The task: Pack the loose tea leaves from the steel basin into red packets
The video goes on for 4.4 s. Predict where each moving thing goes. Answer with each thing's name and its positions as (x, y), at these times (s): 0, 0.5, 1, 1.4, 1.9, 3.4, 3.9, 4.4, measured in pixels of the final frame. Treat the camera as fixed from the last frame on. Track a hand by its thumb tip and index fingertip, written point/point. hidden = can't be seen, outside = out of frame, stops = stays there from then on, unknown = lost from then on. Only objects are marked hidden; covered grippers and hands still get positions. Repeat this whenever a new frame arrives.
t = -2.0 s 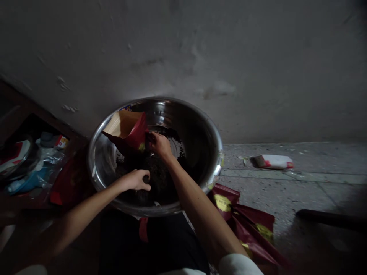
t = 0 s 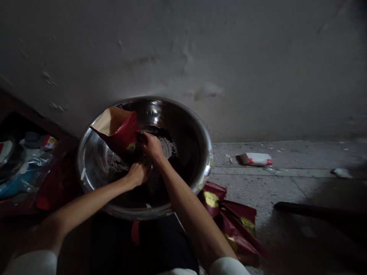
loose dark tea leaves: (143, 182) (146, 185) (155, 186) (151, 183) (109, 132) (143, 191) (146, 185) (149, 189)
left hand: (152, 169)/(153, 166) (157, 172)/(160, 166) (161, 195)/(161, 182) (157, 193)/(158, 181) (123, 132)/(120, 130) (126, 156)/(127, 153) (155, 194)/(142, 177) (151, 200)/(150, 187)

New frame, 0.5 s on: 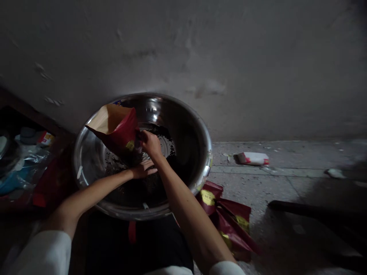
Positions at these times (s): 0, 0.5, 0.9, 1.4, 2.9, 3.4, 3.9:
loose dark tea leaves: (143, 183) (152, 184) (149, 181) (104, 130) (140, 192) (144, 184) (146, 188)
left hand: (155, 171)/(158, 164) (159, 193)/(159, 180) (154, 192)/(156, 180) (118, 131)/(116, 128) (122, 156)/(123, 152) (152, 193)/(140, 175) (148, 199)/(148, 185)

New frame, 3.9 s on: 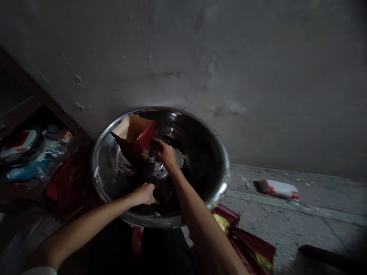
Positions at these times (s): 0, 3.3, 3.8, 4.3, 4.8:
loose dark tea leaves: (159, 195) (163, 190) (148, 157) (156, 192) (156, 192)
left hand: (159, 206)/(159, 193) (172, 204)/(170, 191) (156, 168)/(155, 160) (140, 133)/(139, 131) (139, 131)/(143, 131)

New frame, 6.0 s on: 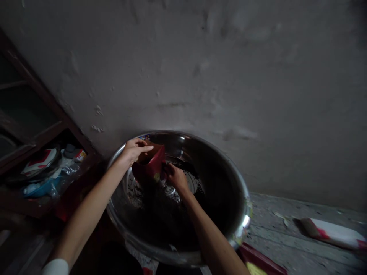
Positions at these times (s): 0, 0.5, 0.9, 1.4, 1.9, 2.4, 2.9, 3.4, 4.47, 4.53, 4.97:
left hand: (153, 147)/(147, 146) (148, 144)/(149, 144) (148, 146)/(147, 146) (149, 142)/(148, 145) (144, 144)/(145, 143) (149, 147)/(144, 144) (146, 145)/(143, 143) (155, 147)/(153, 148) (166, 209)/(173, 206) (167, 209)/(174, 203) (174, 200)/(179, 197)

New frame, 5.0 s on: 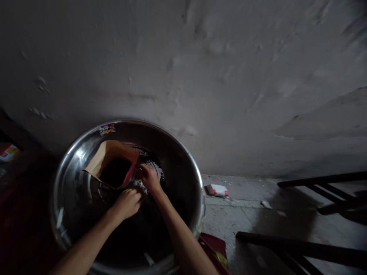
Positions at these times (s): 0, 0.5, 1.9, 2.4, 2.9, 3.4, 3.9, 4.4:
open red paper packet: (114, 165) (119, 183) hidden (84, 184) (121, 156) (120, 156) (126, 163) (125, 155)
large steel basin: (127, 199) (127, 199) (130, 203) (126, 206) (130, 212) (130, 209) (129, 210) (128, 201)
left hand: (144, 197)/(148, 192) (96, 182)/(97, 179) unknown
right hand: (137, 168)/(134, 170) (140, 177)/(137, 178) (170, 257)/(174, 246) (171, 256)/(175, 245) (174, 249)/(175, 242) (182, 249)/(196, 241) (180, 249)/(196, 245) (188, 231)/(205, 232)

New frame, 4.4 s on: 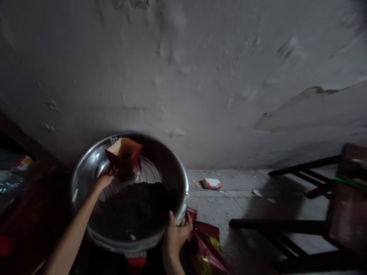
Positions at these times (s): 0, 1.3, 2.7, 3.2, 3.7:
loose dark tea leaves: (134, 208) (132, 207) (133, 193) (131, 166) (123, 135)
left hand: (116, 168)/(115, 165) (108, 187)/(103, 190) unknown
right hand: (173, 209)/(188, 212) (149, 182)/(154, 182) (139, 186)/(137, 187) (141, 160)/(136, 163) (129, 128)/(126, 131)

